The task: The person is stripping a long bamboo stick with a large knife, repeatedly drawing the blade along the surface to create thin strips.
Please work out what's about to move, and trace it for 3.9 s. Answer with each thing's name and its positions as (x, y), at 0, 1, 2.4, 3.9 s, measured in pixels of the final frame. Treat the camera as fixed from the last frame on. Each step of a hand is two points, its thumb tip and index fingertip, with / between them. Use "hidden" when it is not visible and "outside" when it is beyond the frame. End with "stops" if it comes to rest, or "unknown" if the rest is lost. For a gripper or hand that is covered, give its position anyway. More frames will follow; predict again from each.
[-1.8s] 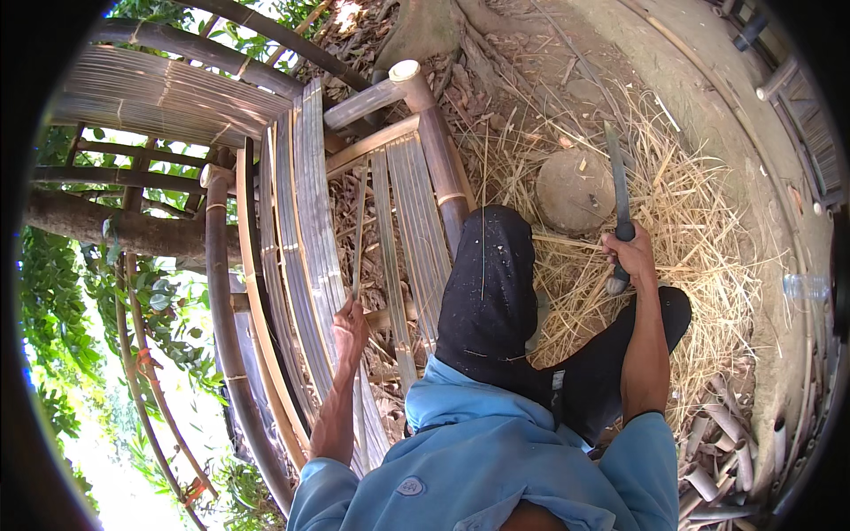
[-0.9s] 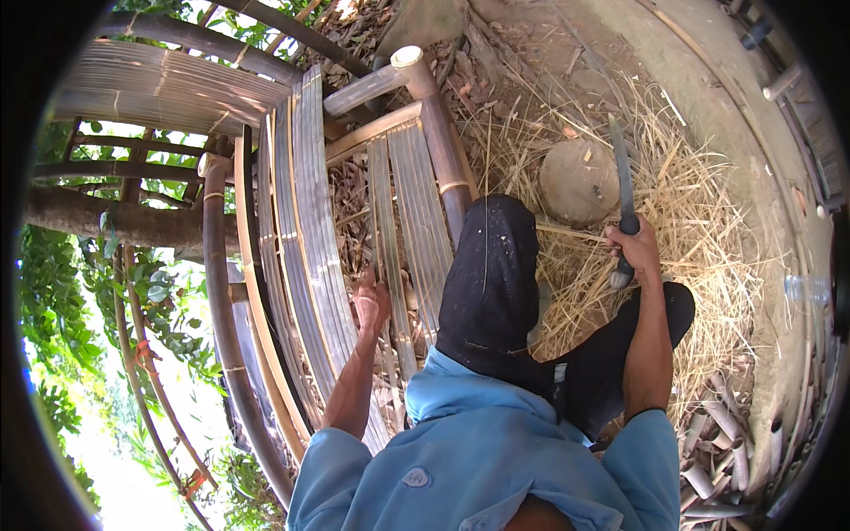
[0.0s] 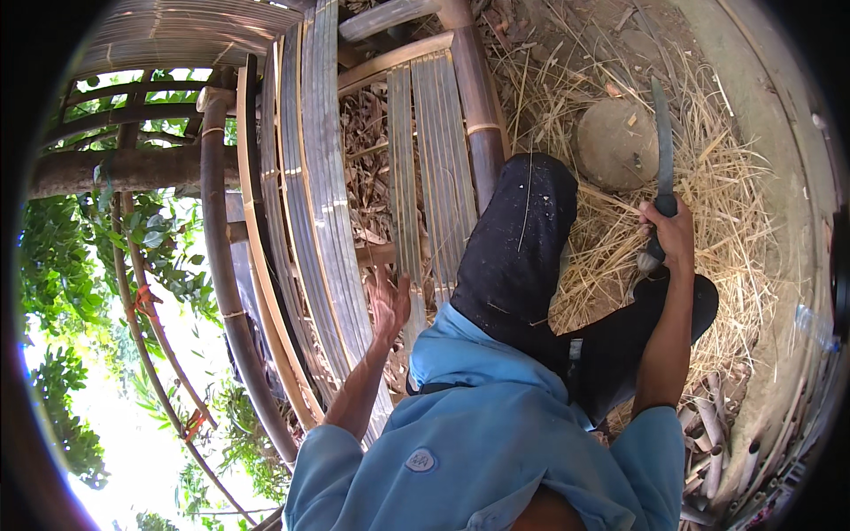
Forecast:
large knife with black handle: (664, 173) (627, 133) (439, 136) (641, 193)
long bamboo strip with pale inner face: (344, 202) (344, 202) (344, 202) (337, 175)
left hand: (405, 280)/(387, 264) (409, 242)/(382, 233) (440, 192)/(425, 198) (353, 227)/(343, 219)
right hand: (643, 201)/(652, 201) (620, 169)/(631, 167) (446, 162)/(455, 149) (639, 230)/(643, 213)

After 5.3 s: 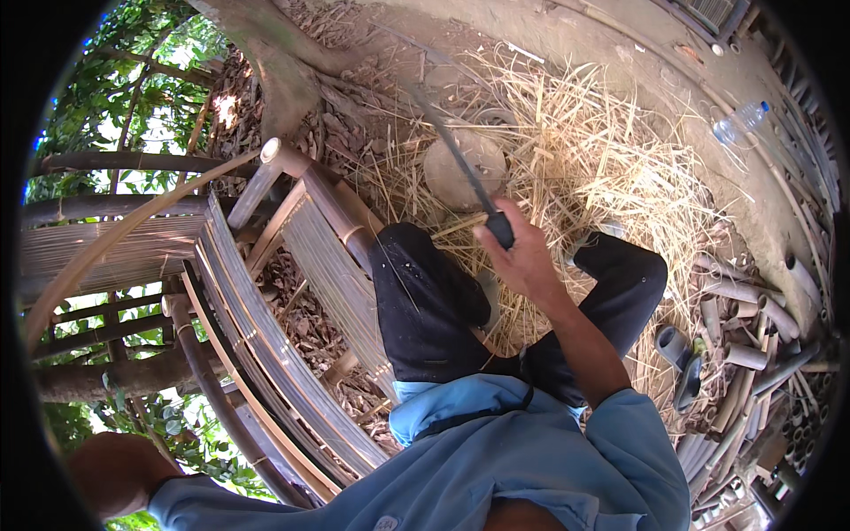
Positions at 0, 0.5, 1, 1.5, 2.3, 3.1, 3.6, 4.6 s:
large knife with black handle: (467, 175) (448, 204) (463, 230) (433, 241) (373, 266) (410, 229) (339, 263) (341, 316)
long bamboo strip with pale inner face: (93, 252) (164, 284) (250, 312) (330, 332) (338, 331) (333, 326) (341, 315) (346, 317)
right hand: (480, 232)/(491, 208) (466, 266)/(477, 241) (484, 278)/(492, 253) (463, 282)/(478, 263) (444, 300)/(448, 277) (450, 280)/(460, 267) (416, 317)/(413, 298) (425, 317)/(420, 302)

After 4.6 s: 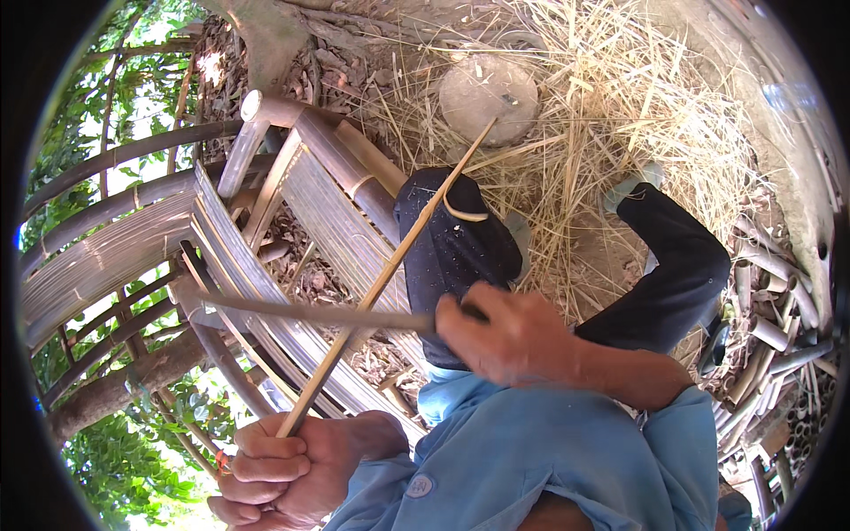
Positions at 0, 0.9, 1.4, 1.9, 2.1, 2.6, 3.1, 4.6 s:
large knife with black handle: (359, 319) (432, 180) (524, 152) (367, 252) (357, 257) (392, 273) (373, 281) (367, 303)
long bamboo strip with pale inner face: (365, 305) (394, 262) (377, 277) (377, 311) (374, 321) (384, 308) (373, 300) (375, 310)
left hand: outside/(255, 511) outside/(246, 492) outside/(232, 513) outside/(301, 524) outside outside/(303, 522) (271, 525)/(291, 504) outside/(296, 519)
right hand: (464, 312)/(459, 295) (510, 207)/(508, 196) (546, 177)/(549, 164) (475, 299)/(488, 281) (462, 322)/(464, 295) (472, 285)/(475, 273) (478, 274)/(481, 263) (472, 288)/(477, 275)

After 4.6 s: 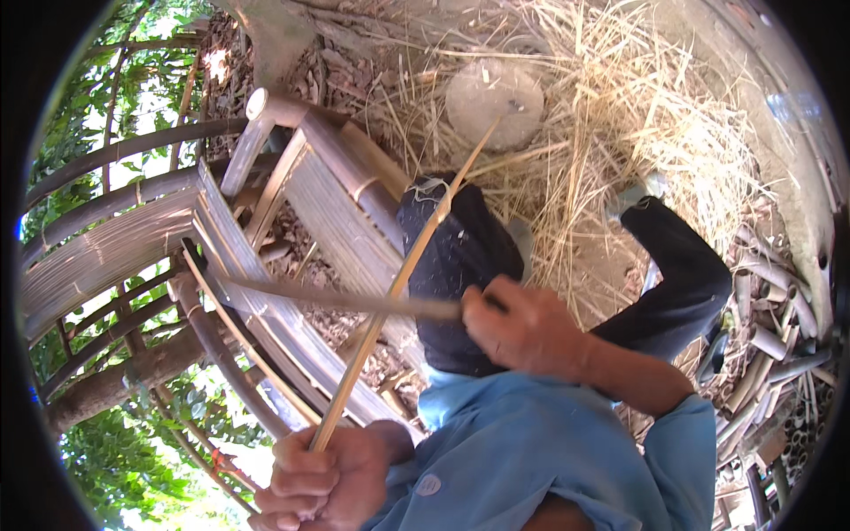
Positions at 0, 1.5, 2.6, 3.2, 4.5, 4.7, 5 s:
large knife with black handle: (372, 304) (351, 314) (551, 166) (508, 168) (354, 401) (381, 277) (439, 230)
long bamboo strip with pale inner face: (382, 312) (371, 312) (396, 269) (394, 270) (398, 303) (390, 313) (399, 297)
left hand: outside/(297, 523) (253, 530)/(278, 504) outside/(269, 502) outside/(264, 511) outside/(296, 523) stops
right hand: (479, 292)/(484, 279) (463, 342)/(454, 323) (567, 192)/(565, 171) (521, 194)/(525, 184) (475, 374)/(464, 353) (482, 322)/(474, 299) (500, 285)/(495, 267)

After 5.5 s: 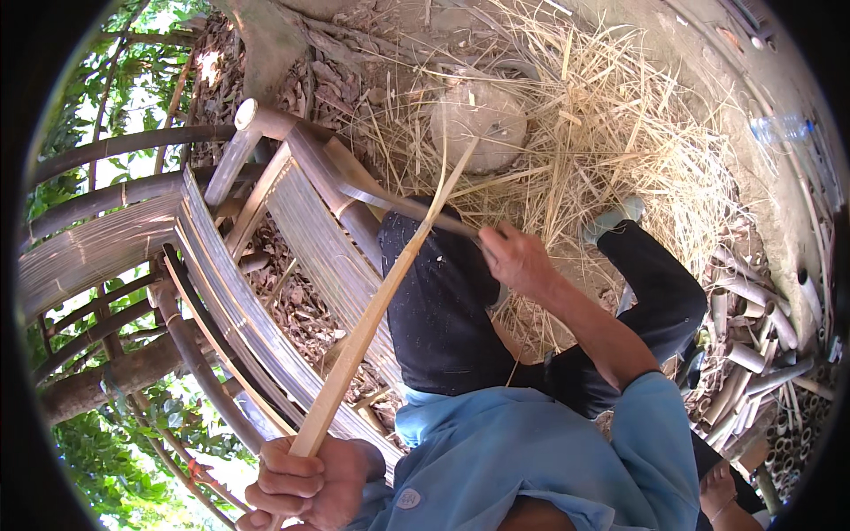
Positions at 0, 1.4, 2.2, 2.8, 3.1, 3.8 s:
large knife with black handle: (428, 215) (623, 123) (500, 193) (489, 211) (518, 170) (448, 298)
long bamboo strip with pale inner face: (375, 312) hidden (482, 211) (472, 211) (456, 206) (466, 235)
left hand: outside/(274, 511) (163, 80)/(168, 48) (469, 284)/(471, 257) (443, 336)/(442, 306) (428, 351)/(426, 323) (450, 314)/(462, 290)
right hand: (495, 243)/(496, 238) (617, 184)/(621, 192) (515, 251)/(545, 239) (507, 248)/(556, 221) (526, 211)/(561, 194) (482, 309)/(519, 283)

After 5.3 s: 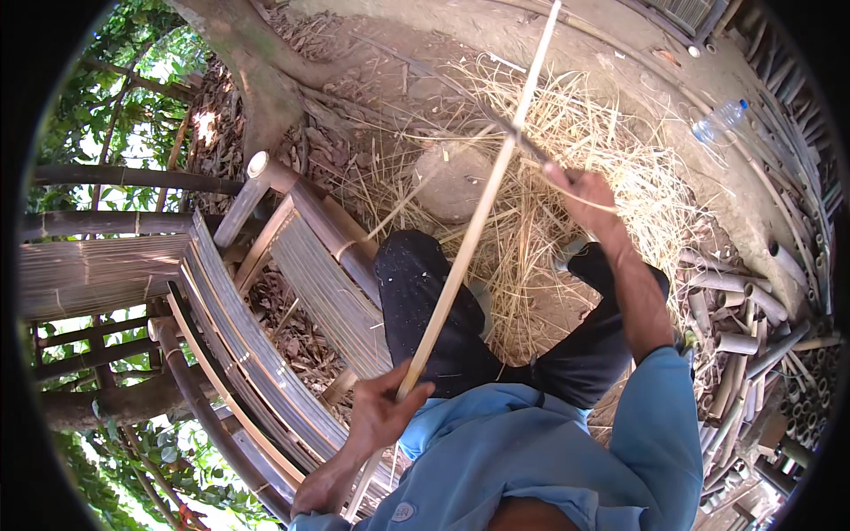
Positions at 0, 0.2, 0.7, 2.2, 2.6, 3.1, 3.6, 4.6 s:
large knife with black handle: (521, 139) (545, 126) (453, 264) (493, 179) (434, 193) (539, 179) (537, 207) (323, 390)
long bamboo strip with pale inner face: (465, 255) (465, 261) (443, 259) (306, 245) (270, 239) (250, 234) (233, 270) (345, 362)
left hand: (426, 378)/(422, 360) (416, 383)/(421, 374) (434, 322)/(437, 302) (249, 256)/(282, 238) (127, 295)/(160, 282) (58, 362)/(76, 366) unknown
right hand: (545, 178)/(557, 193) (558, 150)/(574, 180) (474, 285)/(501, 284) (485, 177)/(477, 191) (477, 225)/(479, 218) (556, 202)/(557, 199) (550, 236)/(555, 233) (412, 395)/(415, 381)

